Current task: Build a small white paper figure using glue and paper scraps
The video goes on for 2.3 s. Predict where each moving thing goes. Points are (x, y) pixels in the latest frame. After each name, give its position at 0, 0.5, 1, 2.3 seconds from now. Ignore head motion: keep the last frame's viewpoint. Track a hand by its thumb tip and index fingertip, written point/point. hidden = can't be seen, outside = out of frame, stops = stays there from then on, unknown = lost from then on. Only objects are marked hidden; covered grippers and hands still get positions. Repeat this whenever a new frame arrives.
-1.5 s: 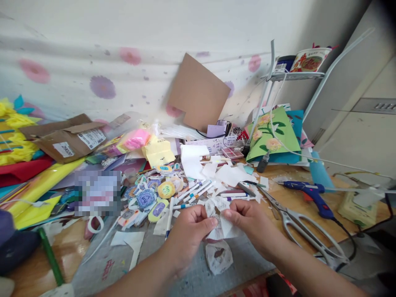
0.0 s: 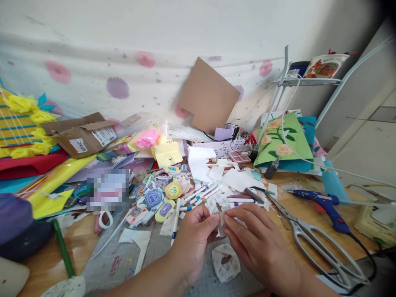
left hand: (224, 215)/(212, 225) (222, 215)/(215, 215) (220, 214)/(218, 212) (218, 210)/(216, 208)
right hand: (232, 228)/(224, 220) (233, 233)/(219, 222) (265, 225)/(277, 228) (221, 248)/(221, 255)

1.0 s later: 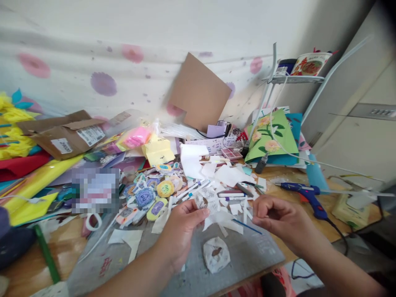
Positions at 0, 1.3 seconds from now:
crumpled white paper ring: (213, 211) (206, 207)
right hand: (251, 218)/(262, 220) (210, 243)/(210, 249)

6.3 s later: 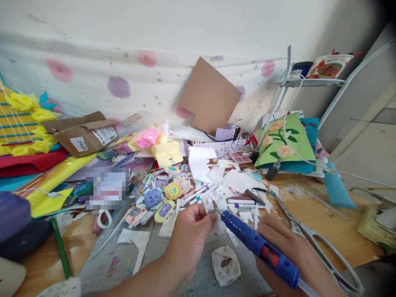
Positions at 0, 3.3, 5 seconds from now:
blue hot glue gun: (260, 245) (264, 244) (277, 252)
right hand: (259, 250)/(261, 254) (258, 244)/(258, 248) (274, 257)/(276, 264)

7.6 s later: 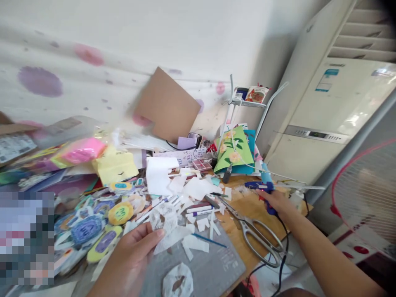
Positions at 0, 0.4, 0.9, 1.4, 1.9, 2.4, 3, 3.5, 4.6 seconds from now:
crumpled white paper ring: (167, 226) (165, 226) (172, 236) (173, 240) (174, 242) (178, 244) (177, 246) (178, 247) (182, 241)
blue hot glue gun: (262, 189) (257, 194) (255, 201) stops
left hand: (167, 228)/(159, 233) (168, 229)/(162, 229) (173, 238)/(171, 235) (173, 247)/(165, 256) (172, 254)/(170, 259) (179, 257)/(181, 254) (177, 262)/(179, 259) (177, 263)/(180, 257) (168, 234)/(172, 246)
right hand: (256, 190)/(257, 194) (260, 196)/(264, 201) (204, 248)/(187, 245) (192, 236)/(190, 244) (189, 236)/(193, 244) (197, 218)/(196, 222) (193, 236)/(193, 244) (194, 223)/(191, 221) (185, 243)/(189, 241)

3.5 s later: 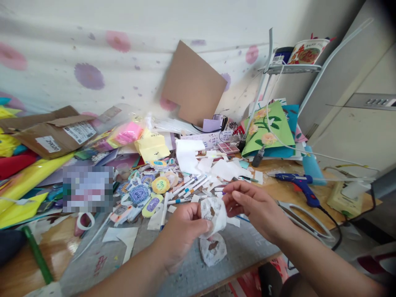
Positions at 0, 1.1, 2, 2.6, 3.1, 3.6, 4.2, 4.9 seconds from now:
left hand: (213, 228)/(215, 223) (204, 203)/(209, 213) (217, 219)/(211, 222) (215, 211)/(206, 220) (211, 209)/(201, 219) (218, 215)/(209, 224) (225, 229)/(219, 226) (217, 220)/(209, 224)
right hand: (228, 197)/(224, 195) (221, 212)/(224, 212) (217, 221)/(224, 218) (220, 218)/(221, 217) (211, 228)/(212, 213) (214, 224)/(215, 220) (216, 225)/(217, 221) (219, 222)/(228, 221)

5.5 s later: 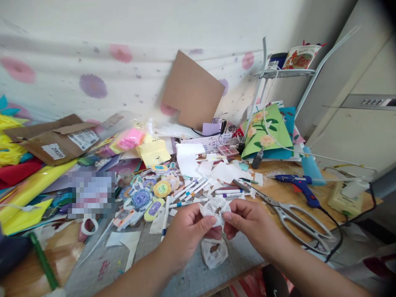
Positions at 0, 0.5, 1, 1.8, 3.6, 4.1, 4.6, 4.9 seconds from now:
crumpled white paper ring: (215, 212) (215, 205) (219, 216) (217, 214) (214, 215) (208, 206) (205, 204) (204, 203)
blue hot glue gun: (299, 182) (299, 181) (310, 184) (245, 191) hidden hidden (310, 183) (303, 181)
left hand: (219, 215)/(218, 219) (212, 205)/(206, 222) (208, 207)/(204, 220) (228, 240)/(212, 201) (213, 236)/(211, 199) (208, 221)/(204, 193) unknown
right hand: (220, 214)/(230, 226) (303, 185)/(308, 190) (300, 193)/(306, 205) (225, 202)/(228, 196) unknown

